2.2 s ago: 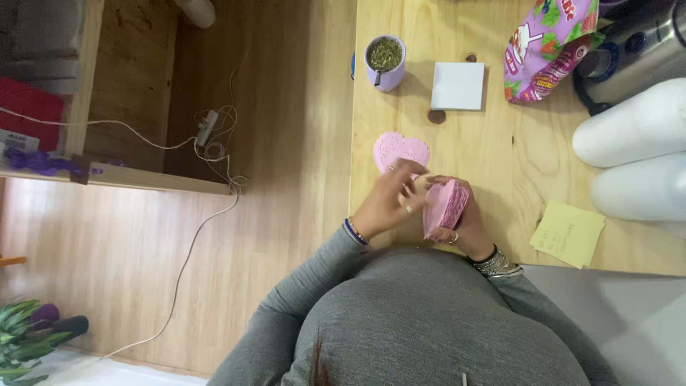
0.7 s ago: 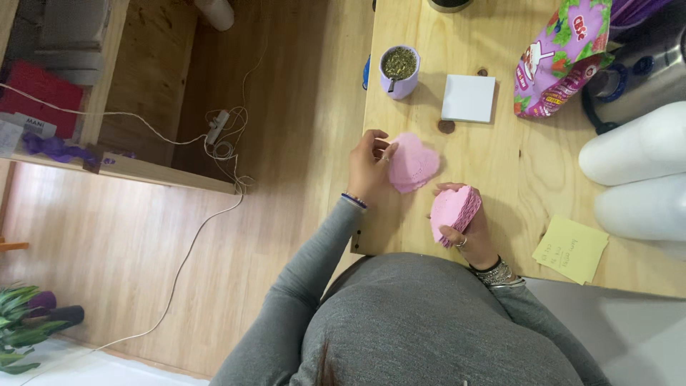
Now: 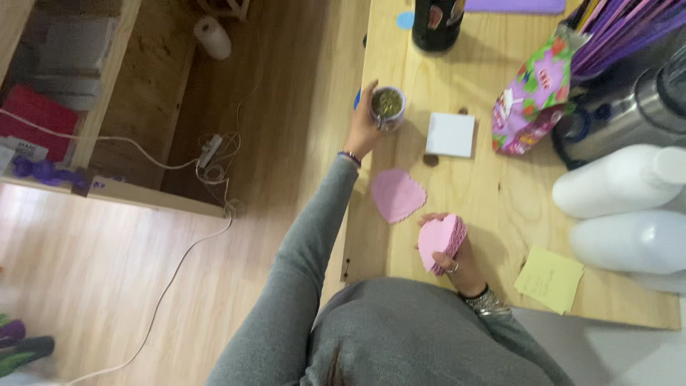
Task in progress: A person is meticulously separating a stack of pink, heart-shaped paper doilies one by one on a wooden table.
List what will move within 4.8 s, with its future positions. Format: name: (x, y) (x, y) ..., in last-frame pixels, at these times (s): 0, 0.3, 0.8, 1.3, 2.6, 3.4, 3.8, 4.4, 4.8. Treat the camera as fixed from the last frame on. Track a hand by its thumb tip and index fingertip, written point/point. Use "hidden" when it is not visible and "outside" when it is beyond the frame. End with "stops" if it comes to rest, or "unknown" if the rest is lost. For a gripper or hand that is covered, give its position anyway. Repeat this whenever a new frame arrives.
lilac mate cup with metal straw: (387, 106) (389, 119) (419, 245) (434, 319) (464, 344) (387, 155) (389, 105) (394, 99) (394, 99)
thick stack of pink heart doilies: (442, 242) (443, 237) (454, 214) (434, 230) (436, 237) (441, 235) (442, 230) (439, 230) (433, 233)
left hand: (403, 122)/(376, 79) (404, 138)/(383, 97) (442, 293)/(423, 205) (428, 347)/(459, 286) (461, 320)/(490, 315) (415, 187)/(379, 121) (397, 121)/(379, 72) (405, 193)/(398, 173) (433, 256)/(429, 211)
right hand: (429, 255)/(437, 218) (440, 243)/(437, 213) (459, 232)/(441, 211) (434, 242)/(428, 212) (436, 246)/(430, 217) (442, 245)/(435, 217) (442, 237)/(433, 210) (433, 242)/(427, 211) (418, 265)/(433, 211)

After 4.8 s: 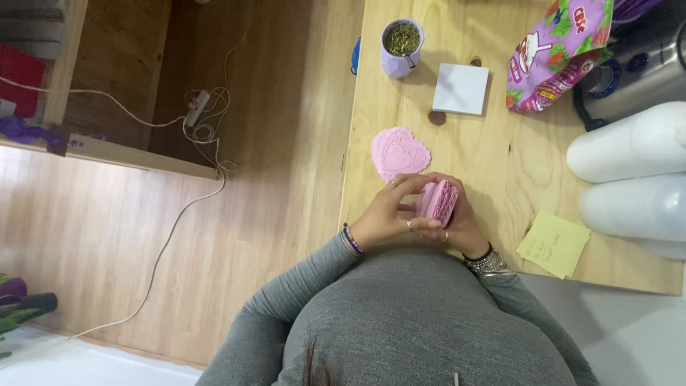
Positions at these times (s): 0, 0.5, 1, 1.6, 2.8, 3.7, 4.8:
thick stack of pink heart doilies: (438, 202) (439, 206) (451, 201) (450, 196) (450, 201) (458, 202) (450, 200)
pink heart paper doily: hidden hidden (407, 165) (401, 151) (401, 151) hidden hidden
pink heart paper doily: hidden hidden hidden hidden hidden (420, 181) (408, 146)
left hand: (437, 226)/(435, 177) (426, 215)/(425, 204) (390, 154)/(390, 152) (460, 218)/(463, 172) (457, 190)/(459, 173) (406, 159)/(407, 144) (452, 212)/(459, 174)
right hand: (420, 235)/(439, 177) (413, 236)/(433, 181) (436, 219)/(445, 176) (425, 228)/(443, 175) (420, 230)/(443, 173) (438, 216)/(449, 171) (421, 230)/(442, 174)

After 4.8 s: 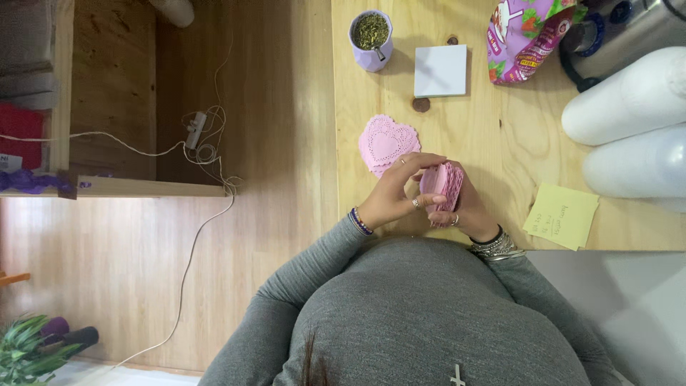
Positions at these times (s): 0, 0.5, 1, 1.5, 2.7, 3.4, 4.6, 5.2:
pink heart paper doily: hidden (419, 182) (385, 142) (385, 140) hidden hidden hidden hidden
left hand: (445, 201)/(445, 161) (408, 174)/(407, 169) (380, 137)/(369, 123) (446, 199)/(447, 161) (376, 133)/(358, 125) (446, 197)/(443, 160) (449, 201)/(445, 155) (438, 194)/(438, 163)
right hand: (420, 221)/(434, 160) (424, 211)/(435, 161) (427, 215)/(434, 162) (420, 224)/(431, 165) (432, 210)/(437, 160) (422, 217)/(436, 160) (427, 216)/(441, 156) (421, 217)/(433, 162)

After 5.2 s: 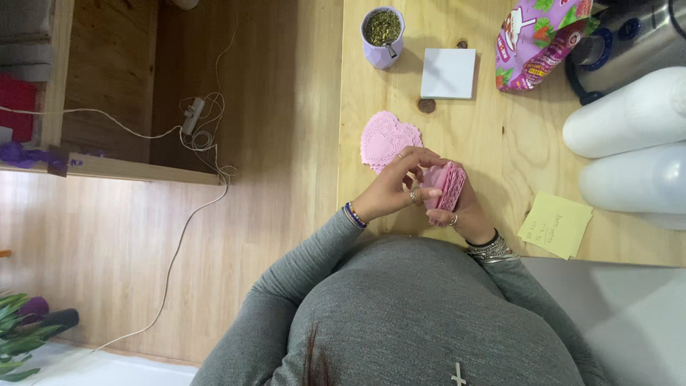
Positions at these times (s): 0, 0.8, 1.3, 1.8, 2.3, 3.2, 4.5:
pink heart paper doily: hidden hidden (430, 191) (424, 178) (391, 141) hidden hidden
pink heart paper doily: hidden hidden hidden (440, 187) (435, 187) (388, 141) (389, 139)
left hand: (440, 194)/(442, 163) (438, 220)/(440, 183) (434, 205)/(433, 178) (417, 175)/(416, 167) (371, 141)/(360, 128) (370, 131)/(359, 132) (439, 202)/(433, 178)
right hand: (420, 216)/(436, 162) (422, 213)/(434, 158) (426, 208)/(434, 161) (435, 202)/(443, 160) (438, 206)/(440, 159) (433, 208)/(439, 160) (423, 216)/(437, 161)

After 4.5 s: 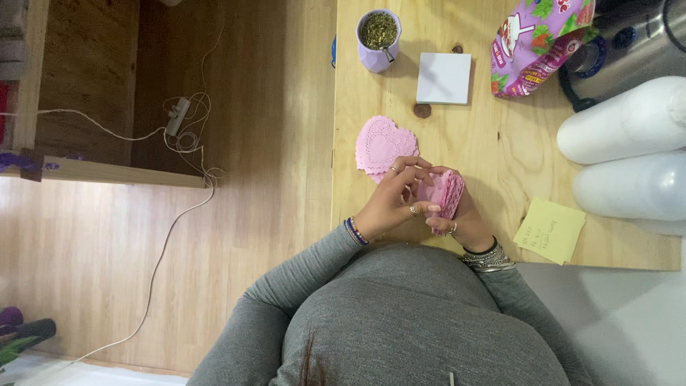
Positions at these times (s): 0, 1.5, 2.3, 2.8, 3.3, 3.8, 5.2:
left hand: (438, 209)/(431, 185) (437, 210)/(429, 181) (369, 142)/(366, 144) (448, 211)/(438, 187) (448, 210)/(433, 192) (445, 215)/(430, 197) (436, 202)/(436, 200)

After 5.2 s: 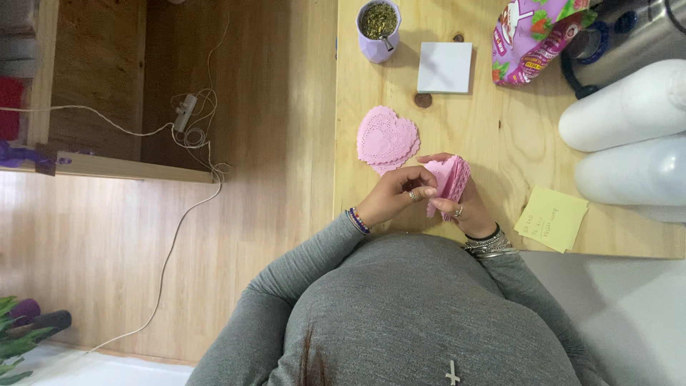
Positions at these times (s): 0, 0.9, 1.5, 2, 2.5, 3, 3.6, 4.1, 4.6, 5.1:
thick stack of pink heart doilies: (448, 182) (450, 188) (451, 187) (448, 188) (449, 189) (447, 187) (445, 184) (448, 182) (462, 177) (481, 160)
pink heart paper doily: hidden hidden hidden hidden hidden hidden hidden (436, 180) (389, 137) (390, 150)
left hand: (436, 190)/(436, 187) (443, 182)/(444, 187) (444, 184)/(442, 184) (447, 191)/(438, 180) (450, 192)/(442, 181) (438, 184)/(436, 184) (375, 127)/(359, 123) (440, 187)/(434, 180) (370, 134)/(363, 110) (386, 158)/(386, 118)
right hand: (425, 202)/(432, 154) (431, 200)/(437, 154) (425, 203)/(434, 156) (420, 209)/(428, 160) (420, 209)/(429, 154) (425, 206)/(431, 158) (431, 204)/(434, 155) (425, 209)/(434, 160) (429, 196)/(458, 150) (451, 181)/(506, 119)

